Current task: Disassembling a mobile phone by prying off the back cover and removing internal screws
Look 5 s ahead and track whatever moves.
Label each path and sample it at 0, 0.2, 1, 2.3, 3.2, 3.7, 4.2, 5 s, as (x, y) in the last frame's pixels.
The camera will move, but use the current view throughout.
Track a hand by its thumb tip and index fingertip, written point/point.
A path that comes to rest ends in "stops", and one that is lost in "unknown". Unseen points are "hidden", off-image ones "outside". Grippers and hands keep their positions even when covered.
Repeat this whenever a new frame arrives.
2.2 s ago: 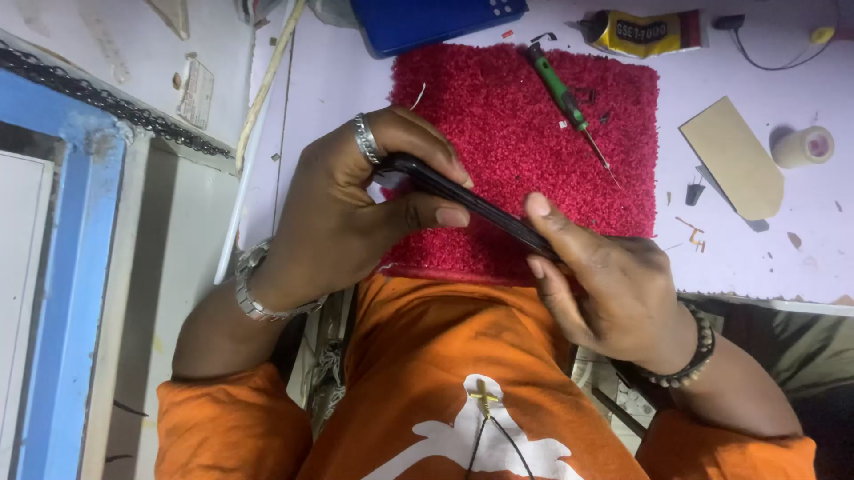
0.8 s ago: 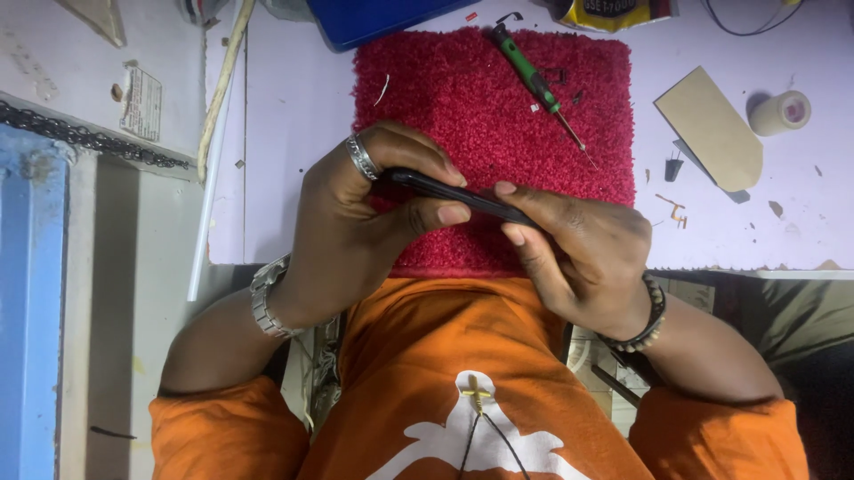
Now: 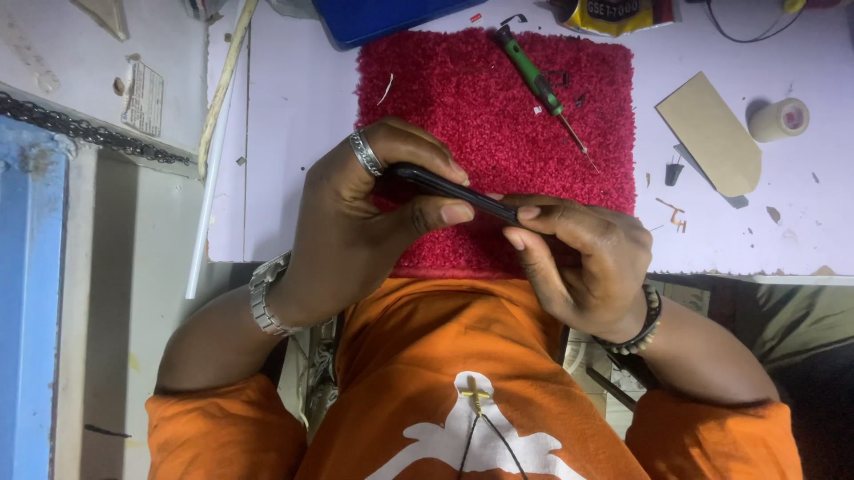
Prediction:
left hand: (468, 206)/(454, 175) (472, 210)/(455, 178) (468, 176)/(457, 156) stops
right hand: (510, 230)/(530, 216) (513, 232)/(530, 223) (509, 210)/(521, 193) stops

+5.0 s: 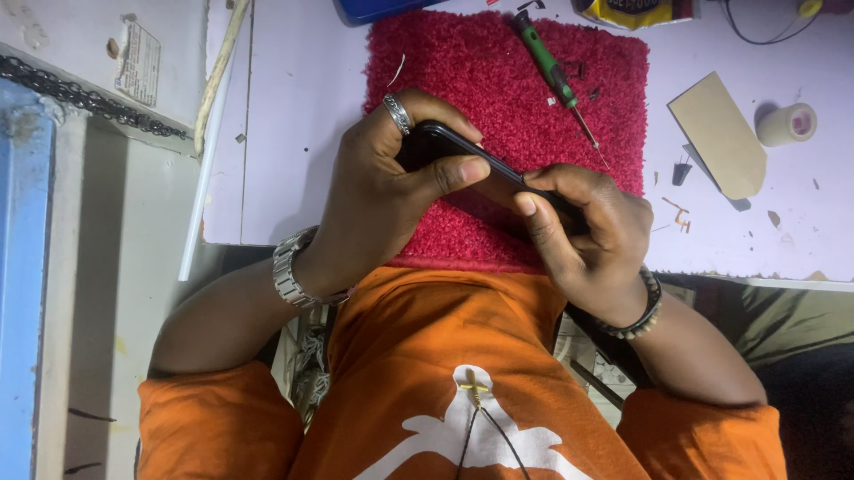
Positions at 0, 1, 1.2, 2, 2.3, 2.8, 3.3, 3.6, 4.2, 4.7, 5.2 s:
black smartphone: (494, 188) (495, 187) (495, 187) (505, 156) (489, 153) (539, 247) (593, 197) (565, 141) (531, 205) (548, 147) (625, 107)
left hand: (485, 164)/(475, 140) (486, 161)/(474, 138) (485, 160)/(474, 137) (463, 143)/(446, 47) (445, 145)/(439, 104) (485, 235)/(535, 220) (552, 240)/(550, 139) (482, 160)/(481, 122) (468, 187)/(510, 186) (477, 139)/(472, 115) (444, 165)/(466, 121)
right hand: (527, 200)/(536, 183) (526, 199)/(537, 180) (524, 198)/(537, 179) (572, 178)/(624, 155) (549, 197)/(591, 158) (541, 276)/(608, 220) (667, 218)/(707, 193) (647, 166)/(709, 119) (552, 223)/(561, 198) (597, 165)/(608, 139) (635, 254)/(607, 108)

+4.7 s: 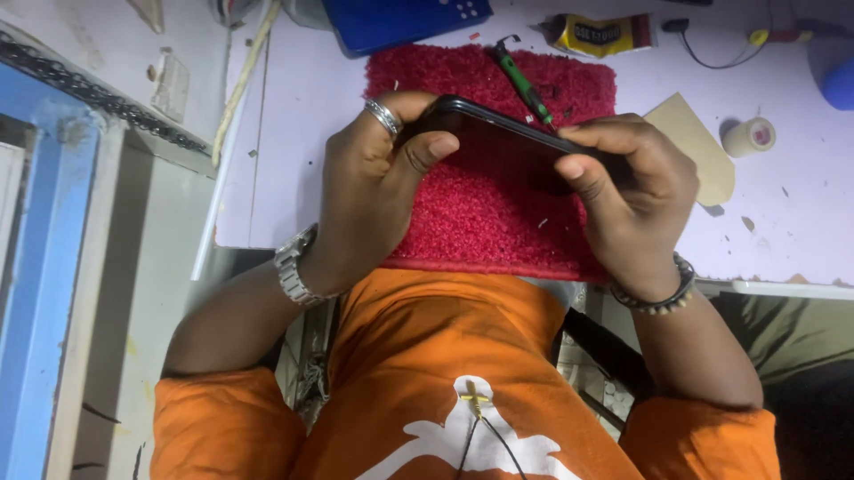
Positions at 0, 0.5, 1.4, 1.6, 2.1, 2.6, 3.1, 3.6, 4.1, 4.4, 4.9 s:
black smartphone: (518, 143) (579, 105) (464, 180) (464, 178) (467, 181) (468, 182) (471, 184) (473, 186) (476, 185) (480, 183) (485, 187)
left hand: (453, 133)/(450, 116) (425, 155)/(447, 124) (436, 121)/(443, 124) (437, 120)/(446, 118) (439, 123)/(449, 122) (438, 125)/(445, 122) (444, 131)/(451, 123) (445, 136)/(453, 125) (446, 135)/(455, 127) (444, 132)/(458, 125) (438, 133)/(453, 118)
right hand: (562, 158)/(572, 137) (600, 234)/(570, 111) (514, 213)/(431, 168) (513, 216)/(430, 174) (513, 217)/(434, 171) (516, 217)/(452, 155) (514, 225)/(481, 249) (519, 229)/(472, 205) (523, 223)/(471, 165) (527, 218)/(458, 171) (530, 220)/(460, 173)

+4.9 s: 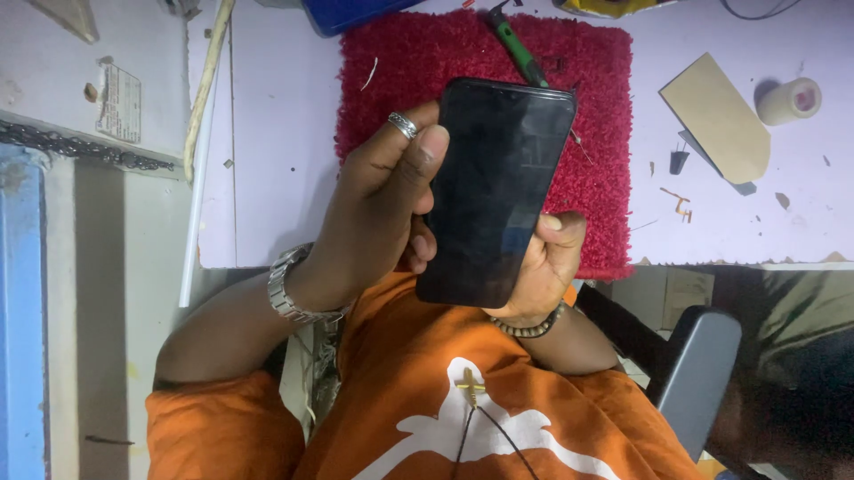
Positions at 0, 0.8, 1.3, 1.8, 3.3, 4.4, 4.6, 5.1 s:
right hand: (545, 221)/(464, 175) (549, 220)/(459, 173) (546, 223)/(470, 178) (547, 219)/(474, 168) (545, 220)/(477, 163) (544, 218)/(468, 169) (542, 218)/(478, 179) (543, 219)/(479, 170)

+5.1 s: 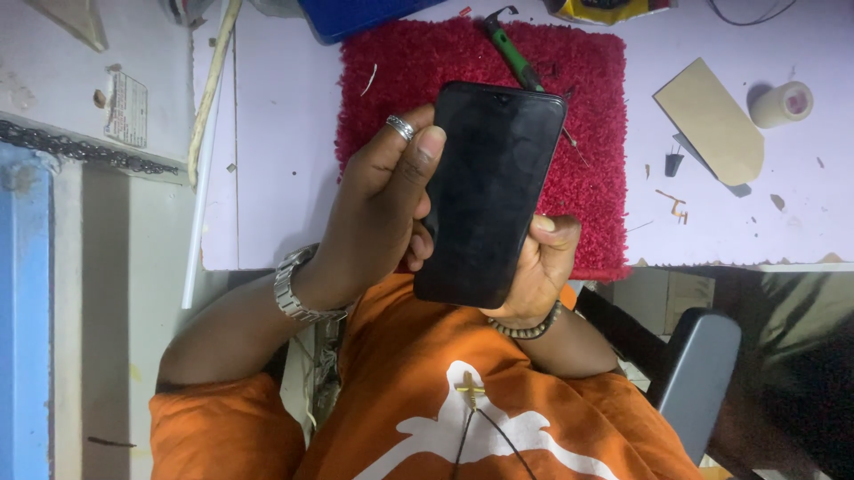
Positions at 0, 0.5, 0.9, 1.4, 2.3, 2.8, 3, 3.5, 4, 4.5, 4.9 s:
black smartphone: (487, 192) (488, 194) (488, 194) (475, 191) stops
left hand: (434, 136)/(444, 110) (435, 138)/(448, 111) (435, 139)/(445, 113) (423, 131)/(440, 112) (426, 128)/(436, 162) (423, 130)/(447, 123) (425, 131)/(448, 124) (428, 132)/(449, 125) (424, 123)/(444, 129) (421, 122)/(443, 120) (430, 126)/(459, 125)
right hand: (540, 220)/(477, 172) (542, 221)/(484, 169) (544, 223)/(485, 170) (518, 247)/(523, 247) (513, 244)/(498, 181) (515, 244)/(496, 173) (515, 244)/(499, 179) (516, 243)/(489, 190) (491, 234)/(487, 209) (501, 233)/(512, 239) (527, 204)/(487, 156)

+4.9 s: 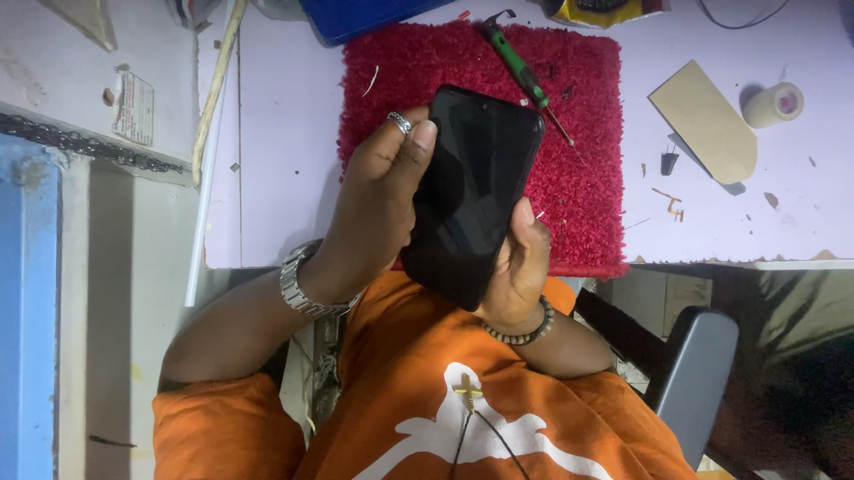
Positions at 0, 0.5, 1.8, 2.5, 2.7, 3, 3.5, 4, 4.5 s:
left hand: (430, 128)/(458, 127) (425, 129)/(445, 118) (425, 129)/(446, 122) (436, 135)/(455, 137) (437, 138)/(457, 133) (436, 138)/(452, 127) (428, 130)/(445, 119) (426, 131)/(446, 123) (413, 119)/(428, 110)
right hand: (525, 204)/(485, 157) (521, 208)/(474, 155) (524, 211)/(497, 234) (531, 213)/(485, 197) (532, 218)/(478, 190) (534, 214)/(483, 193) (488, 228)/(488, 197) (507, 221)/(479, 183) (516, 234)/(505, 233)

